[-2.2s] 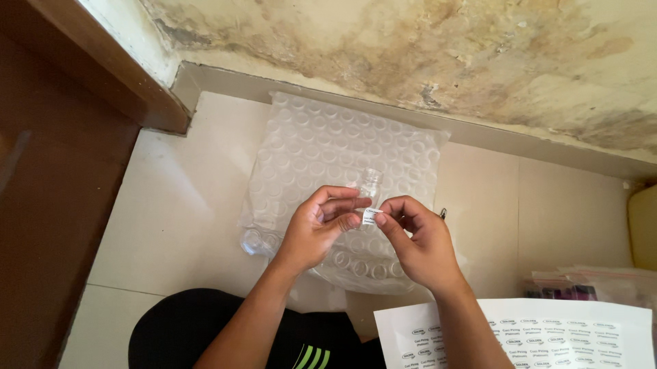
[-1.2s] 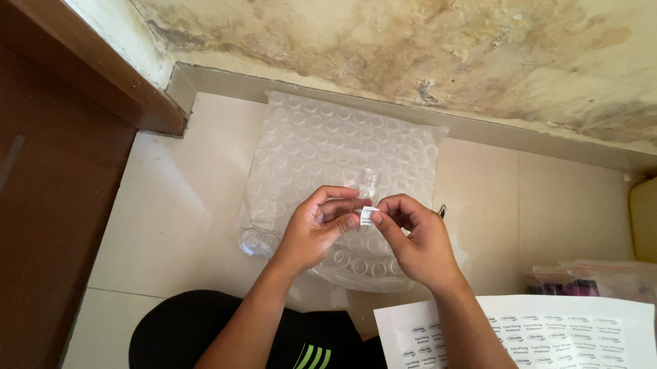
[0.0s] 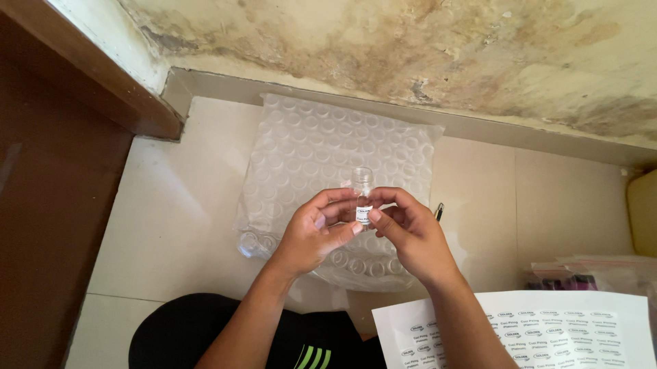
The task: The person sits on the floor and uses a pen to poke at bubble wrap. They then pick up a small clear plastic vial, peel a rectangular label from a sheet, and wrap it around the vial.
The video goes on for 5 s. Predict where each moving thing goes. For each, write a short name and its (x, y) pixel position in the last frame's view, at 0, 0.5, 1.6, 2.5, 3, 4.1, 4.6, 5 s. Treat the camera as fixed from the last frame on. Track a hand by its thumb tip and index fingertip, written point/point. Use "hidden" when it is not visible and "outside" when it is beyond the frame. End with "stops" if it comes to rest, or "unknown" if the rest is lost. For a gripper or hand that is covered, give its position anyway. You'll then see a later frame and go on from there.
small clear plastic vial: (362, 196) (358, 203) (190, 113) (191, 112) (197, 113) stops
small clear plastic vial: hidden hidden hidden hidden hidden (376, 359) (404, 337) (375, 316)
white sheet of printed labels: (521, 334) (521, 334) (521, 334) (521, 334) (521, 334) outside outside outside
left hand: (364, 237)/(357, 197) (354, 220)/(351, 192) (194, 112)/(185, 101) (201, 112)/(187, 106) (259, 212)/(265, 210) (425, 362)/(424, 338) (442, 310)/(435, 316) (407, 283)/(404, 276)
right hand: (373, 218)/(369, 202) (362, 223)/(363, 204) (359, 229)/(359, 223) (360, 227)/(359, 223) (365, 220)/(363, 212) (432, 334)/(424, 325) outside (460, 306)/(455, 281)

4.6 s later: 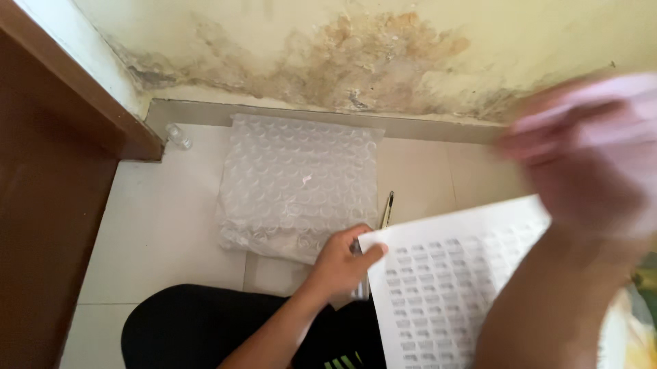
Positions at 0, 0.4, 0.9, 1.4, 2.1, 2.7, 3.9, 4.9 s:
small clear plastic vial: (359, 279) (334, 265) (332, 289) (328, 295) (325, 293) (327, 296) (328, 297) (321, 296)
white sheet of printed labels: (483, 302) (475, 276) (467, 275) (462, 280) (463, 278) (456, 279) (452, 281) (442, 284)
left hand: (385, 252)/(380, 259) (354, 233)/(353, 230) (357, 260)/(355, 246) (359, 269)/(356, 253) (358, 269)/(354, 259) (355, 270)/(352, 258) (354, 267)/(351, 256) (345, 261)/(345, 253)
right hand: (594, 141)/(558, 148) (389, 237)/(383, 219) (364, 259)/(369, 255) (370, 266)/(372, 265) (367, 268)/(368, 268) (372, 269)/(372, 268) (366, 271)/(369, 268) (388, 271)/(379, 260)

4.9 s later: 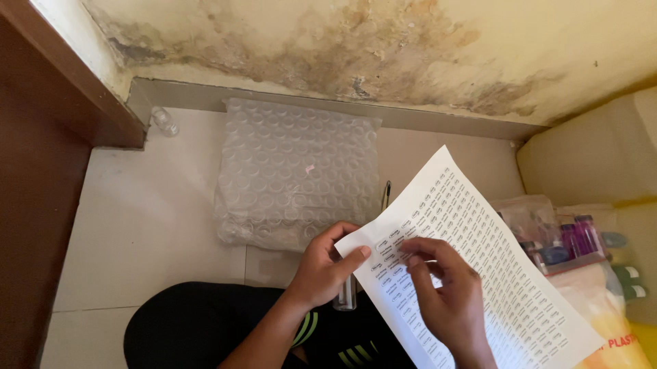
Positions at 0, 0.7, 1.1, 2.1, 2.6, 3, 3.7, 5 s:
small clear plastic vial: (345, 291) (347, 304) (351, 313) (302, 182) (319, 189) (315, 184) (318, 182) (323, 179)
white sheet of printed labels: (470, 275) (482, 295) (486, 306) (449, 252) stops
small white rectangular label: hidden hidden (388, 247) (342, 185) (341, 188) (341, 189) (336, 191) (328, 192)
left hand: (370, 255)/(367, 247) (384, 281)/(383, 273) (391, 296)/(389, 295) (300, 185)/(291, 166) (314, 192)/(308, 178) (305, 181)/(318, 173) (310, 186)/(314, 177) (319, 189)/(315, 177)
right hand: (417, 264)/(406, 254) (406, 276)/(406, 279) (402, 244)/(402, 249) (347, 187)/(345, 180) (347, 189)/(347, 169) (348, 191)/(351, 169) (343, 195)/(350, 173) (335, 195)/(349, 182)

